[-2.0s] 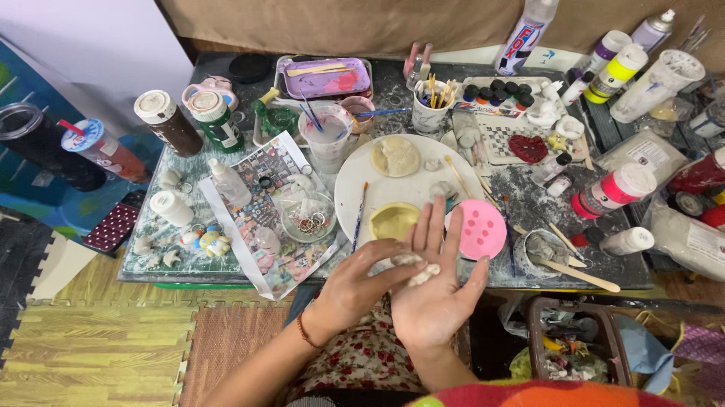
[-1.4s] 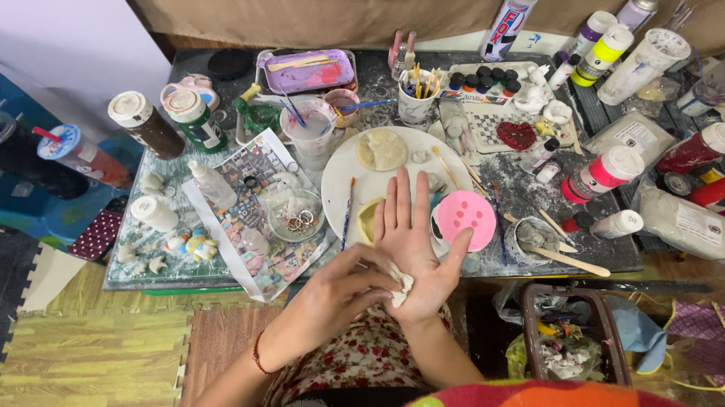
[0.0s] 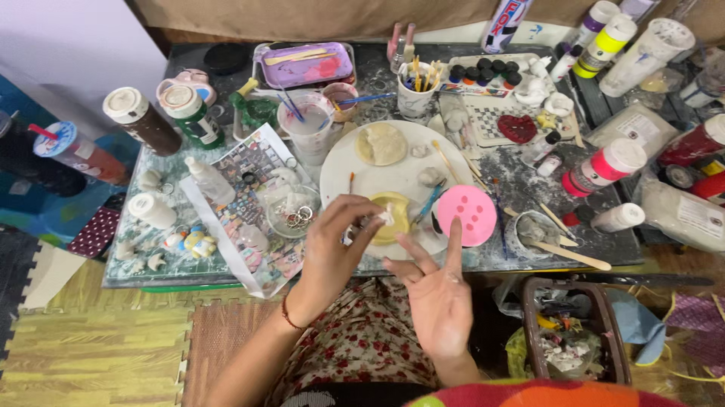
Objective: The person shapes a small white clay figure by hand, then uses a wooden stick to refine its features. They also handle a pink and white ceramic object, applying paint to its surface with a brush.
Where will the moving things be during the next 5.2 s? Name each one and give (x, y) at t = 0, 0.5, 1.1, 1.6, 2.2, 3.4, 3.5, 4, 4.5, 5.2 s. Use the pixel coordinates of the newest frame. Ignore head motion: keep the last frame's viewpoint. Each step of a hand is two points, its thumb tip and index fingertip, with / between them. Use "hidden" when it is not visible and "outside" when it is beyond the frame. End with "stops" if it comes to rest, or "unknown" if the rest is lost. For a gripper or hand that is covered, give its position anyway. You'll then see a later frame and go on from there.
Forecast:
crumpled white tissue: (383, 217) (454, 305) (397, 255) (355, 219) (425, 262) (288, 219) (284, 213) (265, 186) (251, 166) (251, 166)
blue-handled paintbrush: (351, 184) (351, 184) (351, 184) (351, 184) (351, 184) (351, 184) (351, 184) (351, 184) (351, 184) (567, 296)
left hand: (381, 224)/(377, 209) (435, 318)/(445, 301) (386, 254)/(390, 231) (351, 214)/(351, 198) (409, 272)/(425, 247) (276, 228)/(280, 221) (251, 209)/(248, 207) (260, 152)/(268, 127) (306, 236)/(302, 210) (460, 307)/(439, 244)
right hand: (453, 273)/(451, 217) (507, 248)/(461, 194) (426, 248)/(377, 203) (429, 270)/(369, 232) (473, 257)/(397, 230) (397, 287)/(365, 247) (393, 267)/(368, 230) (360, 248)/(347, 217) (360, 271)/(335, 251) (587, 325)/(580, 313)

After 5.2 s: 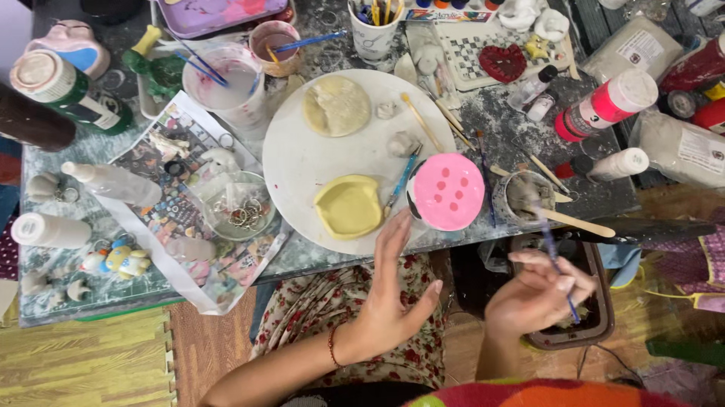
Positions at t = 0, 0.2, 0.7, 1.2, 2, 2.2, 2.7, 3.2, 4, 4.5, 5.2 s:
blue-handled paintbrush: (554, 258) (541, 256) (538, 227) (520, 190) (552, 176) (542, 174) (547, 176) (563, 183) (544, 183) stops
pink and white cow-patterned pot: (446, 192) (446, 192) (446, 192) (449, 185) (466, 210) (448, 213) (454, 215) (466, 213) (457, 225) (455, 229) (447, 227)
left hand: (437, 284)/(407, 219) (438, 279)/(406, 214) (438, 258)/(402, 201) (429, 262)/(397, 212) (453, 275)/(384, 181) (462, 276)/(389, 169) (409, 231)/(400, 166) (427, 289)/(438, 239) (433, 279)/(378, 180) (428, 274)/(396, 167) (421, 273)/(392, 168)
right hand: (572, 279)/(564, 264) (586, 295)/(560, 275) (460, 249)/(499, 256) (420, 204)/(479, 208) (475, 274)/(555, 206) (462, 267)/(502, 215) (481, 272)/(537, 214) (483, 260)/(516, 222) (474, 274)/(541, 225) (478, 289)/(543, 232) (461, 278)/(508, 234)

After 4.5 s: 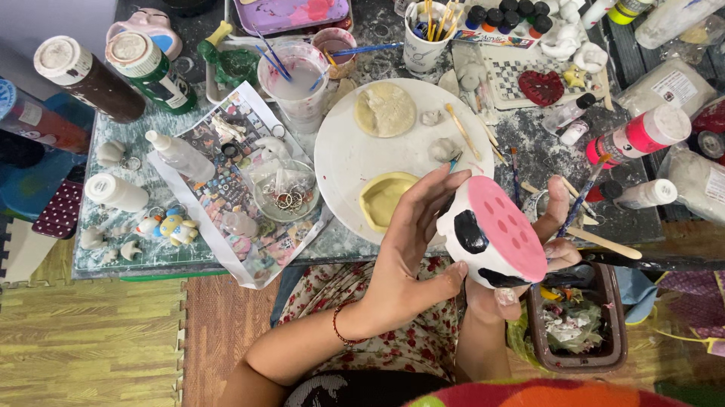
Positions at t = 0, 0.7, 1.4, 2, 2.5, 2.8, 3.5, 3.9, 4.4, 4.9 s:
blue-handled paintbrush: (578, 205) (575, 204) (570, 202) (572, 201) (568, 198) (567, 201) (558, 198) (557, 193) (571, 200) (555, 194)
pink and white cow-patterned pot: (493, 233) (484, 230) (481, 229) (483, 228) (482, 224) (482, 227) (479, 221) (486, 213) (505, 225) (508, 233)
left hand: (464, 271)/(444, 169) (456, 270)/(439, 170) (455, 269)/(434, 168) (457, 270)/(432, 169) (459, 272)/(423, 168) (453, 258)/(417, 157) (428, 231)/(410, 155) (468, 285)/(485, 242) (440, 257)/(444, 222) (439, 250)/(421, 243)
right hand: (508, 293)/(577, 245) (493, 281)/(542, 244) (493, 280)/(546, 241) (498, 277)/(538, 239) (496, 275)/(552, 228) (487, 270)/(553, 228) (489, 260)/(531, 227) (501, 240)/(534, 211) (520, 266)/(562, 224) (531, 277)/(546, 231)

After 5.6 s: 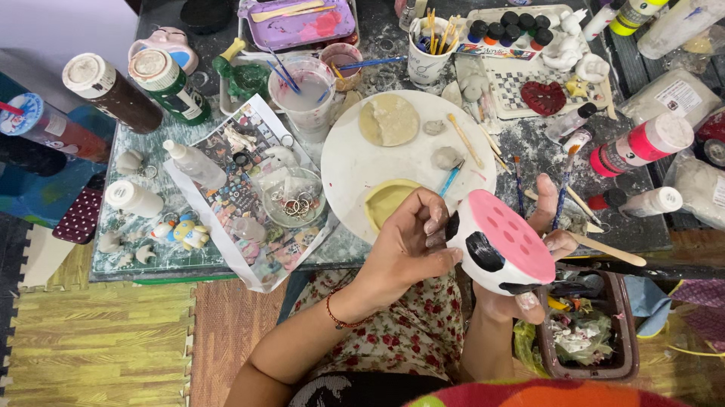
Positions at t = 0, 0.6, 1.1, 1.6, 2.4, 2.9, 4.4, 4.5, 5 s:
blue-handled paintbrush: (561, 200) (561, 202) (574, 203) (572, 205) (545, 204) (617, 238) (519, 188) (464, 126) outside
pink and white cow-patterned pot: (500, 243) (500, 245) (497, 244) (496, 238) (470, 230) (527, 214) (291, 229) (217, 188) outside
left hand: (458, 261)/(437, 225) (464, 271)/(436, 230) (492, 302)/(440, 233) (465, 263)/(443, 223) (432, 250)/(435, 193) (405, 240)/(420, 199) (209, 221)/(276, 180) (140, 192)/(211, 156) outside
right hand: (535, 312)/(562, 234) (527, 299)/(559, 238) (515, 294)/(568, 241) (505, 283)/(553, 240) (485, 279)/(547, 231) (504, 242)/(579, 234) (581, 265)/(512, 233) (546, 194)/(474, 172) outside

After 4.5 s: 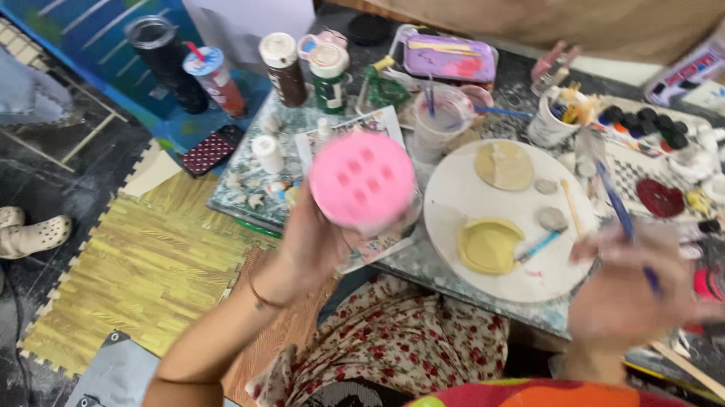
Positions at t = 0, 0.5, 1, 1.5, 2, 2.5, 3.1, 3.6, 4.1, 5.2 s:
blue-handled paintbrush: (622, 218) outside outside outside outside outside (352, 25) (357, 21) (357, 22) hidden
pink and white cow-patterned pot: (362, 183) (251, 1) outside outside (293, 34) (274, 45) (300, 65) (306, 68) (305, 70) (288, 65)
brown paint bottle with white cap: (284, 70) (284, 70) (284, 70) (284, 70) (284, 70) (293, 74) (320, 92) stops
left hand: (311, 164)/(366, 155) outside outside outside (273, 5)/(294, 16) (251, 23)/(273, 30) (279, 34)/(302, 51) (286, 39)/(308, 60) (270, 30)/(292, 56) (240, 89)/(243, 79)
right hand: (702, 319)/(611, 263) outside outside outside outside (297, 67)/(272, 26) (332, 87)/(292, 59) (324, 84)/(291, 51) (324, 85)/(295, 55) (405, 1)/(410, 5)

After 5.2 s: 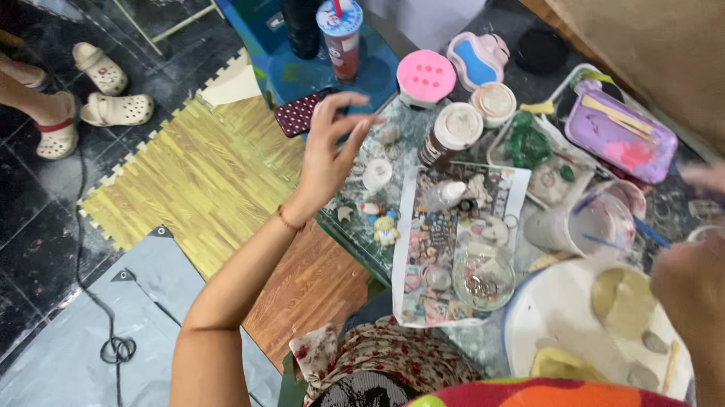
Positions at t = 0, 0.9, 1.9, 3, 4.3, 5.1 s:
blue-handled paintbrush: hidden outside (533, 247) (458, 318) (466, 303) (666, 115)
small clear bottle: (437, 278) (437, 278) (417, 276) (436, 273) (448, 269) (443, 219)
small black bottle cap: (466, 205) (466, 205) (458, 204) (447, 293) (458, 274) (458, 206)
left hand: (368, 131)/(376, 120) (429, 336)/(438, 284) (414, 301)/(412, 272) (426, 303)/(447, 271) (447, 305)/(458, 262) (452, 251)/(451, 210)
right hand: (662, 217)/(654, 201) outside (450, 229)/(476, 216) (464, 328)/(436, 291) (471, 320)/(452, 275) outside/(664, 101)

